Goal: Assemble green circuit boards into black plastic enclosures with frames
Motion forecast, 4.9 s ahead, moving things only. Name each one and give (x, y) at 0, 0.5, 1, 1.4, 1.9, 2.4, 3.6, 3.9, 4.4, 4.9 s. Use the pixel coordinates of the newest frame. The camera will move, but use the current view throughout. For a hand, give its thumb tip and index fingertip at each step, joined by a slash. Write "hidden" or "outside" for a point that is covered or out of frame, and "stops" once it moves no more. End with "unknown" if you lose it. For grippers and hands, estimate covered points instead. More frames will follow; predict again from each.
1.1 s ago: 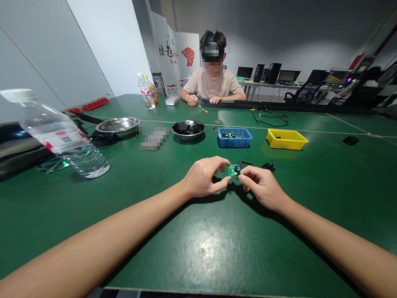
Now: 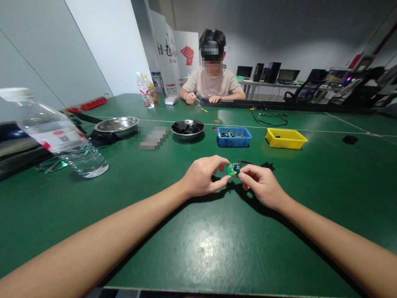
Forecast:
left hand: (229, 177)/(229, 167) (229, 177)/(229, 168) (229, 178)/(230, 169) (228, 179)/(228, 170) (227, 180)/(227, 171) (227, 180)/(227, 170) (217, 174)/(216, 166) stops
right hand: (238, 175)/(240, 182) (238, 174)/(240, 182) (239, 180)/(236, 167) (241, 181)/(237, 171) (239, 179)/(236, 171) (239, 179)/(237, 171) (236, 173)/(236, 167) (237, 172)/(235, 165) (238, 174)/(235, 171) (240, 174)/(239, 173)

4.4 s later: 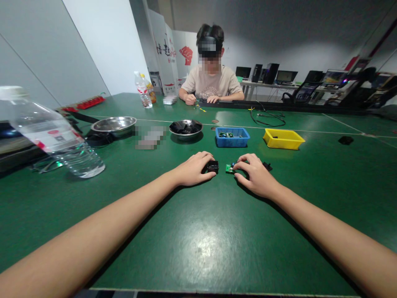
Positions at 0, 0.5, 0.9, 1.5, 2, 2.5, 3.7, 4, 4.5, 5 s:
right hand: (236, 174)/(233, 171) (238, 174)/(236, 173) (246, 171)/(242, 168) (249, 171)/(243, 171) (250, 175)/(247, 178) (251, 174)/(247, 177) (262, 168)/(261, 163) (262, 157)/(260, 158) (262, 154)/(263, 158) (261, 162)/(258, 167)

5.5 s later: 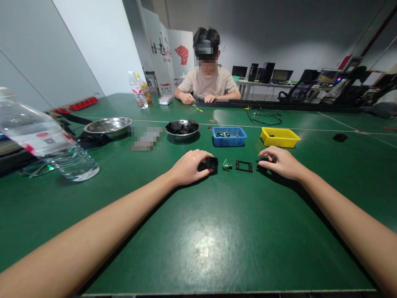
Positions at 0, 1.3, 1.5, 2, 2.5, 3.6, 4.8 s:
right hand: (259, 162)/(258, 159) (263, 158)/(257, 160) (261, 159)/(257, 162) (258, 158)/(256, 162) (245, 171)/(242, 172) (229, 179)/(221, 170) (276, 145)/(279, 136)

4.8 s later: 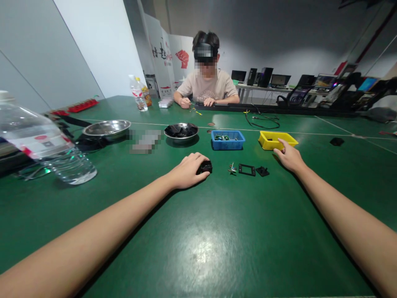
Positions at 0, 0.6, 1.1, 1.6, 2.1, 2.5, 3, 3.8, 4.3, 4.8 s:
yellow plastic bin: (278, 141) (261, 135) (227, 158) (226, 160) (223, 163) (221, 165) (222, 165) (228, 160) (242, 148) (249, 145)
small dark square panel: hidden hidden hidden hidden hidden hidden hidden (218, 174) (204, 157) (204, 155)
black frame with corner holes: hidden (254, 144) (225, 167) (220, 171) (216, 162) (216, 169) (221, 162) (223, 167) (236, 155) (242, 151)
left hand: (209, 173)/(209, 164) (211, 171)/(215, 156) (225, 180)/(230, 163) (219, 175)/(220, 171) (215, 164)/(212, 161) (222, 172)/(210, 171) (217, 180)/(220, 174) (219, 186)/(222, 182) (207, 154)/(204, 156) (205, 157)/(202, 156)
right hand: (274, 149)/(277, 140) (259, 154)/(262, 148) (229, 182)/(229, 175) (231, 183)/(231, 174) (229, 186)/(228, 177) (225, 189)/(226, 177) (226, 189)/(228, 177) (237, 182)/(238, 170) (249, 166)/(250, 158) (254, 162)/(256, 155)

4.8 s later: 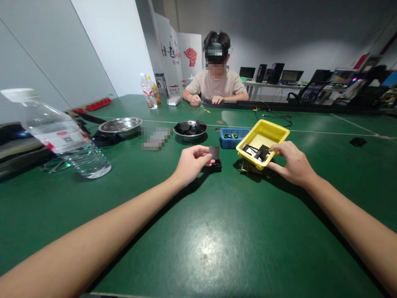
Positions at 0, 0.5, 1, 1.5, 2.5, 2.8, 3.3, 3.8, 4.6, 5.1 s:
black plastic enclosure: (215, 166) (215, 166) (215, 166) (216, 165) (219, 166) (219, 165) (224, 166) stops
yellow plastic bin: (262, 144) (243, 158) (288, 140) stops
small dark square panel: (214, 153) (229, 170) hidden hidden hidden hidden hidden hidden hidden hidden
black frame with corner holes: (254, 150) (235, 165) hidden hidden hidden hidden hidden hidden hidden hidden
left hand: (215, 155)/(212, 154) (227, 174)/(232, 173) (218, 170)/(214, 156) (217, 172)/(214, 163) (219, 172)/(219, 164) (221, 172)/(221, 162) (225, 174)/(225, 163) stops
right hand: (266, 162)/(268, 154) (247, 180)/(248, 169) (282, 149)/(289, 145) (283, 149)/(287, 140) (241, 178)/(239, 172) (243, 171)/(245, 163) (248, 164)/(249, 157) (248, 167)/(247, 159) (251, 158)/(247, 161) (246, 169)/(244, 162)

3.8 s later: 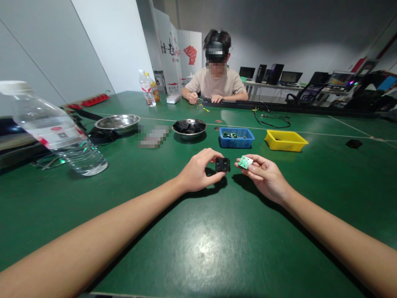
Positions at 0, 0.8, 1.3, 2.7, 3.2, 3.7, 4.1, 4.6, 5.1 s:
left hand: (224, 173)/(224, 163) (222, 173)/(223, 162) (223, 172)/(224, 162) (216, 169)/(220, 158) (219, 165)/(221, 154) (219, 166)/(222, 154) (219, 166)/(222, 154) (219, 167)/(222, 155) (222, 170)/(223, 159)
right hand: (247, 166)/(245, 159) (250, 158)/(245, 161) (245, 168)/(243, 162) (245, 167)/(247, 163) (246, 167)/(247, 163) (244, 168)/(246, 164) (247, 164)/(248, 160) (247, 163)/(246, 159) (243, 172)/(239, 167)

